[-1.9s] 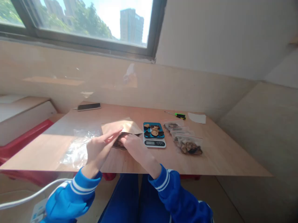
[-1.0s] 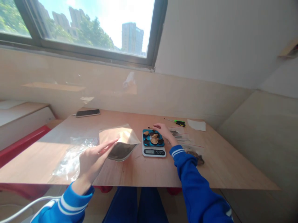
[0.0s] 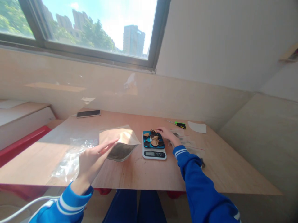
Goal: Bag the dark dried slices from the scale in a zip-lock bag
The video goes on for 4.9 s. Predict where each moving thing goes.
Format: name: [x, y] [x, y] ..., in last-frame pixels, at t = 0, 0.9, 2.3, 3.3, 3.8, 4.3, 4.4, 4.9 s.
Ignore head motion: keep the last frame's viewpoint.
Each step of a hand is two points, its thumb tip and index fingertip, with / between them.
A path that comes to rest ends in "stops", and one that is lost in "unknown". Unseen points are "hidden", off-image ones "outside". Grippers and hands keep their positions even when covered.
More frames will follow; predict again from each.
clear zip-lock bag with red seal: [74, 159] [74, 159] [74, 159] [79, 156] [93, 154] [113, 162] [119, 160] [120, 157]
brown kraft paper pouch: [120, 141] [119, 141] [120, 135] stops
single dark dried slice: hidden hidden hidden [152, 134] [128, 168] [125, 155] [121, 156] hidden
left hand: [111, 146]/[114, 142] [111, 145]/[114, 142] [85, 165]/[89, 162] [80, 161]/[84, 159] [96, 159]/[96, 154] [111, 164]/[111, 152] [115, 165]/[116, 153] [109, 158]/[111, 153]
right hand: [156, 131]/[154, 131] [152, 128]/[150, 131] [169, 164]/[162, 166] [155, 136]/[154, 135] [132, 165]/[130, 166] [128, 154]/[123, 153] [124, 157]/[120, 158] [141, 155]/[138, 159]

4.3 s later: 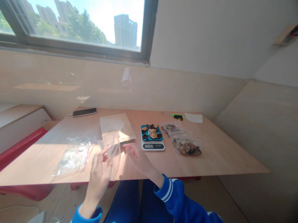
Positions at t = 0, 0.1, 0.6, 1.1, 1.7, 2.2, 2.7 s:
clear zip-lock bag with red seal: [112, 156] [117, 154] [118, 151] [131, 143] [133, 143] [134, 142] [137, 143]
left hand: [111, 159]/[110, 148] [115, 159]/[115, 148] [108, 153]/[110, 148] [128, 147]/[128, 142] [128, 144]/[127, 147] [128, 143]/[129, 145] [132, 148]/[133, 144]
right hand: [127, 148]/[123, 148] [123, 151]/[120, 153] [140, 148]/[138, 152] [155, 137]/[153, 130] [155, 135]/[152, 131] [159, 133]/[153, 129] [146, 137]/[143, 136]

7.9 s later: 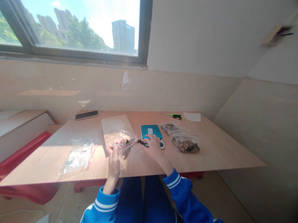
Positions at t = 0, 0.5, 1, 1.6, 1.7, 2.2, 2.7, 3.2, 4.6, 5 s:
clear zip-lock bag with red seal: [125, 144] [134, 151] [144, 158] [143, 158] [143, 159] [144, 163] stops
bunch of dark dried slices: [124, 145] [135, 151] [147, 159] [143, 161] [143, 162] [143, 167] [144, 165] stops
right hand: [142, 143]/[142, 141] [148, 138]/[142, 133] [158, 144]/[158, 149] [157, 149]/[156, 151] [157, 149]/[155, 151] [163, 151]/[156, 154] [164, 151]/[160, 151] [165, 154]/[162, 153] [160, 152]/[156, 155] [158, 152]/[155, 154]

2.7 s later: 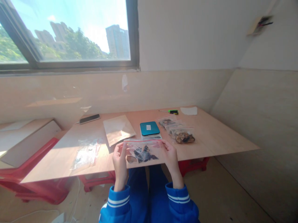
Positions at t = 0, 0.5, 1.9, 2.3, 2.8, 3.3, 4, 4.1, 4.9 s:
clear zip-lock bag with red seal: [143, 153] [144, 153] [143, 153] [143, 153] [142, 153] [140, 151] [142, 150] [142, 151] [143, 146]
left hand: [126, 143]/[127, 143] [125, 143]/[126, 143] [129, 144]/[128, 145] [130, 145]/[131, 147] [129, 144]/[129, 144] [135, 146]/[135, 146] [137, 144]/[138, 143] [137, 144]/[138, 142] [140, 139]/[141, 138]
right hand: [159, 141]/[156, 142] [159, 143]/[158, 143] [155, 142]/[153, 146] [154, 142]/[152, 145] [154, 142]/[153, 143] [143, 146]/[142, 144] [144, 144]/[144, 145] [145, 143]/[144, 145] [144, 141]/[144, 140]

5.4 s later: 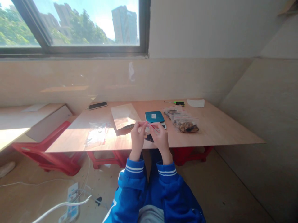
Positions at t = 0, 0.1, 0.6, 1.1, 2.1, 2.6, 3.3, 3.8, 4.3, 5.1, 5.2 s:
left hand: [146, 123]/[146, 125] [146, 124]/[146, 125] [146, 126]/[146, 126] [145, 127]/[144, 127] [147, 128]/[147, 129] [149, 129]/[149, 129] [140, 128]/[141, 128] stops
right hand: [151, 127]/[150, 126] [151, 126]/[150, 126] [149, 127]/[149, 127] [152, 127]/[151, 129] [153, 126]/[152, 128] [152, 127]/[151, 128] [157, 128]/[157, 126] [158, 127]/[158, 127] [157, 127]/[156, 127] stops

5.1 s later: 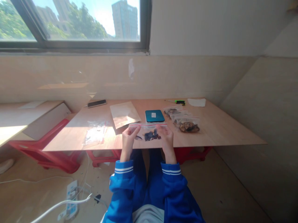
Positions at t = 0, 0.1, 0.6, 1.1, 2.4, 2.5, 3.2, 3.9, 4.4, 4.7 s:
bunch of dark dried slices: [151, 135] [150, 135] [149, 136] [149, 137] [147, 140] stops
left hand: [140, 127]/[140, 127] [139, 127]/[139, 127] [139, 127]/[138, 128] [140, 129]/[141, 128] [144, 132]/[142, 133] stops
right hand: [157, 126]/[157, 125] [157, 126]/[156, 124] [153, 128]/[153, 130] [153, 128]/[154, 126] [153, 131]/[152, 130] [152, 131]/[152, 132] [152, 129]/[151, 132] [155, 130]/[151, 132] [149, 131]/[148, 131] [151, 130]/[150, 132]

